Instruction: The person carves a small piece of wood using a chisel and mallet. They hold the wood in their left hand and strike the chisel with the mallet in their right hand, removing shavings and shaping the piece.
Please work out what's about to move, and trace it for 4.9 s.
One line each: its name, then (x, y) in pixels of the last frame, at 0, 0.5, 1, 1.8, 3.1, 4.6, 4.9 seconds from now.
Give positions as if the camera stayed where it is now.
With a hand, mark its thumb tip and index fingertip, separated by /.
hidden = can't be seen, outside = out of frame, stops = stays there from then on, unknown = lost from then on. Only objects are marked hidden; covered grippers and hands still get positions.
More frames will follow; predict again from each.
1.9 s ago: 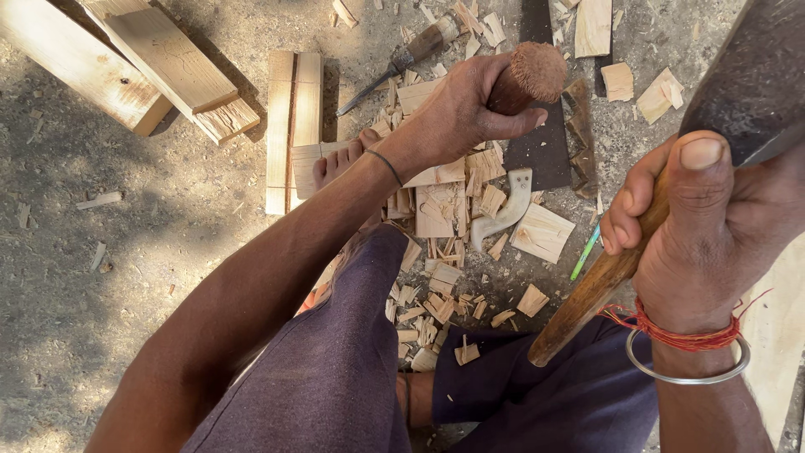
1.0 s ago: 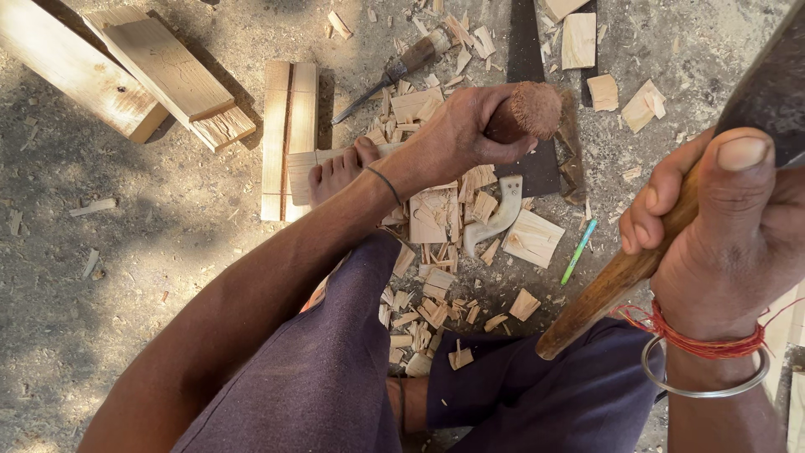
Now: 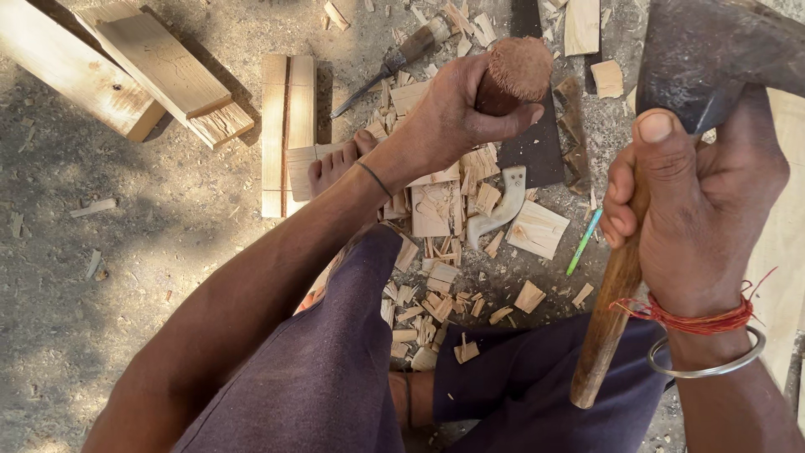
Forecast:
wide chisel with wooden handle: (503, 86) (504, 97) (511, 119) (476, 129) (479, 171) (442, 207) (440, 208)
iron-headed adze mallet with wooden handle: (648, 201) (654, 215) (763, 241) (658, 200) (448, 347) stops
left hand: (535, 123)/(526, 96) (530, 132)/(519, 116) (537, 150)/(527, 123) (501, 162)/(492, 144) (500, 201)/(499, 158) (400, 194)/(383, 139) (394, 184)/(376, 141)
right hand: (652, 118)/(664, 99) (673, 131)/(673, 165) (795, 154)/(763, 168) (552, 182)/(601, 139) (501, 222)/(455, 240) (440, 240)/(457, 198) (439, 234)/(458, 194)

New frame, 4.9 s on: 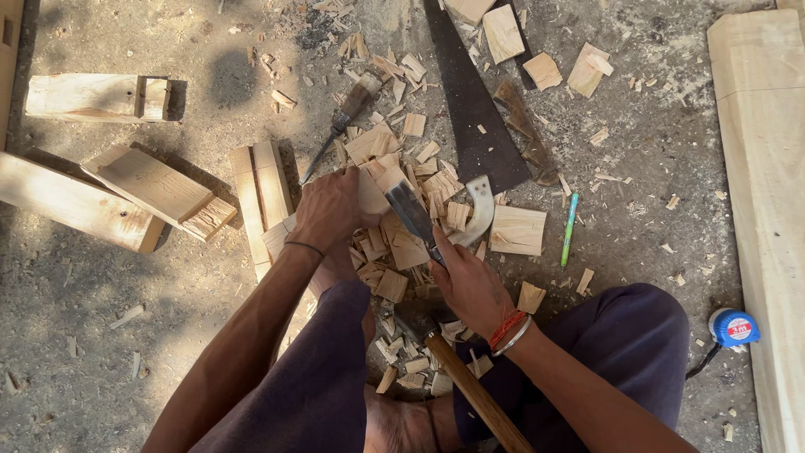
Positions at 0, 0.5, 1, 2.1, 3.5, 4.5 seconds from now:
wide chisel with wooden handle: (423, 232) (417, 221) (417, 222) (433, 236) (459, 231) (456, 230)
left hand: (379, 220)/(353, 187) (380, 224)/(352, 184) (384, 228)/(359, 181) (390, 224)/(362, 179) (398, 214)/(364, 167) (298, 217)/(299, 255)
right hand: (428, 256)/(435, 214) (427, 253)/(435, 232) (423, 246)/(430, 229) (428, 247)/(436, 223) (457, 250)/(462, 235) (447, 254)/(455, 229)

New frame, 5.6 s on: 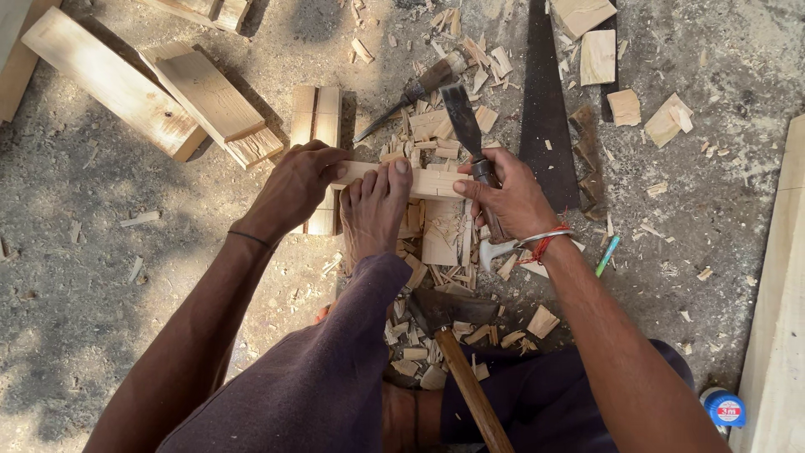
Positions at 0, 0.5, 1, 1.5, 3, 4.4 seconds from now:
wide chisel with wooden handle: (481, 164) (537, 170) (518, 68) (510, 78) (488, 139) (485, 114)
iron-headed adze mallet with wooden handle: (460, 367) (460, 367) (464, 379) (464, 378) (603, 198) (608, 165)
small wooden workpiece with tenon: (396, 180) (371, 176) stops
left hand: (342, 169)/(349, 161) (530, 199)/(578, 129) (561, 109)/(554, 54) (553, 110)/(535, 37) (525, 163)/(517, 110) (549, 130)/(540, 90)
right hand: (459, 182)/(473, 158) (525, 95)/(498, 92) (432, 327)/(440, 362) (436, 326)/(440, 364) (550, 179)/(581, 206) (565, 163)/(610, 177)

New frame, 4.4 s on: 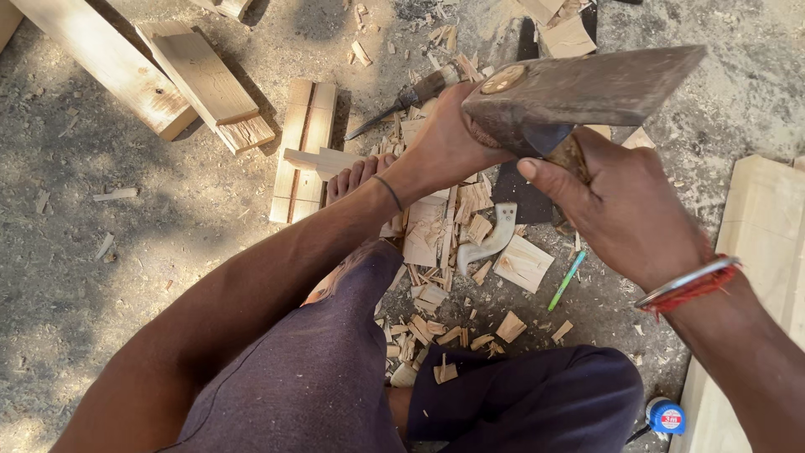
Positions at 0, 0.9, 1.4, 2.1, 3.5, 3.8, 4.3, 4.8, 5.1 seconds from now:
wide chisel with wooden handle: (473, 126) (483, 93) (474, 95) (485, 104) (475, 139) (487, 126) (495, 92) (490, 108) (485, 116)
iron-headed adze mallet with wooden handle: (581, 176) (579, 275) (599, 288) (602, 281) (577, 197) (626, 184) (582, 278) (598, 291) (590, 285)
left hand: (530, 146)/(525, 109) (523, 113)/(508, 82) (517, 111)/(503, 76) (526, 126)/(507, 100) (523, 162)/(502, 106) (513, 144)/(503, 122) (542, 128)/(520, 81) (543, 151)/(499, 53) (523, 140)/(506, 120)
right hand: (543, 176)/(581, 192) (544, 242)/(553, 264) (576, 252)/(577, 271) (587, 244)/(587, 267) (536, 182)/(559, 203) (600, 114)/(586, 194) (553, 244)/(562, 264) (575, 257)/(577, 278) (570, 253)/(574, 273)

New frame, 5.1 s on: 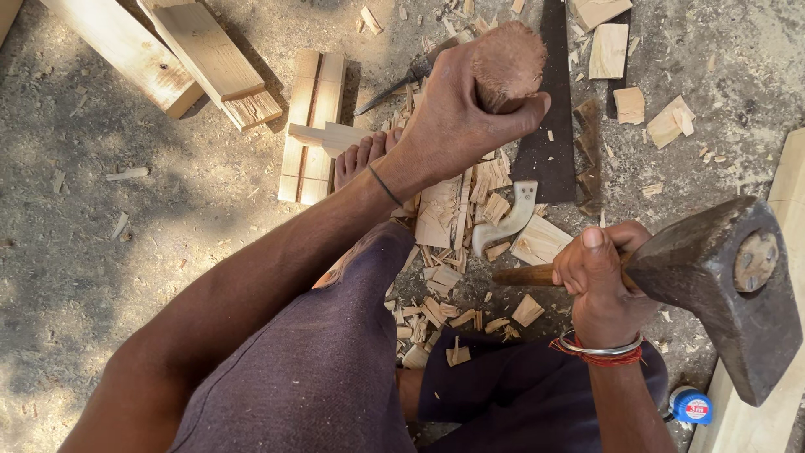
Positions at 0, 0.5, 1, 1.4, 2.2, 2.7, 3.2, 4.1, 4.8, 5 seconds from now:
wide chisel with wooden handle: (502, 82) (517, 105) (522, 128) (495, 140) (482, 97) (483, 99) (504, 106) (511, 130) (465, 148) (428, 90)
iron-headed adze mallet with wooden handle: (616, 271) (611, 269) (740, 240) (723, 225) (623, 296) (632, 288) (627, 277) (774, 250) (592, 216) (616, 272)
left hand: (544, 108)/(526, 86) (551, 137)/(547, 95) (543, 165)/(546, 109) (519, 175)/(517, 141) (526, 128)/(498, 129) (523, 132)/(495, 133) (540, 143)/(521, 133) (534, 170)/(534, 124) (500, 170)/(491, 150) (479, 105)/(460, 87)
right hand: (594, 234)/(598, 256) (584, 241)/(588, 251) (712, 205)/(687, 216) (719, 184)/(669, 218) (588, 255)/(586, 282) (597, 245)/(595, 272) (589, 234)/(591, 266) outside/(723, 249) (555, 214)/(566, 249) (582, 242)/(580, 256)

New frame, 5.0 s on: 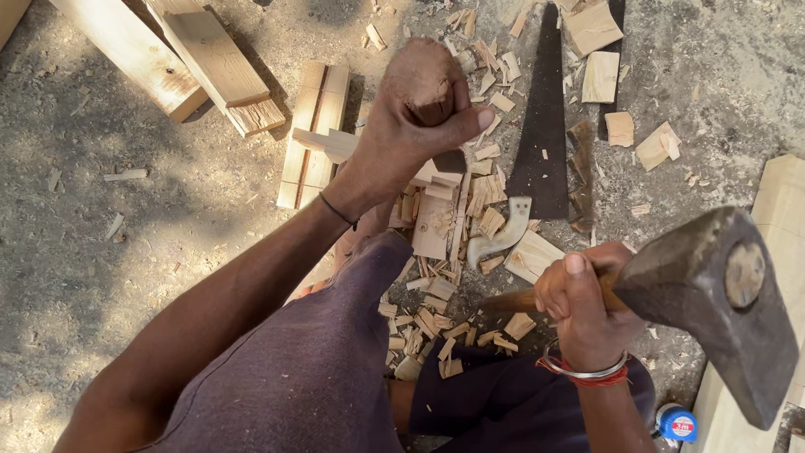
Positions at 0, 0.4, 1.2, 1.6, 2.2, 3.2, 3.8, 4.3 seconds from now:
wide chisel with wooden handle: (433, 108) (469, 134) (460, 167) (480, 168) (463, 190) (511, 135) (406, 141) (376, 125)
iron-headed adze mallet with wooden handle: (609, 289) (618, 323) (553, 223) (648, 261) (550, 238) (584, 316) (604, 325) (608, 319)
left hand: (482, 125)/(463, 106) (516, 167)/(492, 155) (503, 206)/(514, 151) (504, 206)/(503, 164) (501, 211)/(507, 174) (528, 168)/(542, 119) (437, 169)/(439, 161) (405, 170)/(408, 136)
right hand: (576, 260)/(574, 273) (590, 283)/(584, 304) (553, 243)/(558, 241) (606, 239)/(600, 250) (522, 241)/(530, 222) (552, 277)/(549, 301) (577, 283)/(568, 308) (579, 274)/(573, 304)

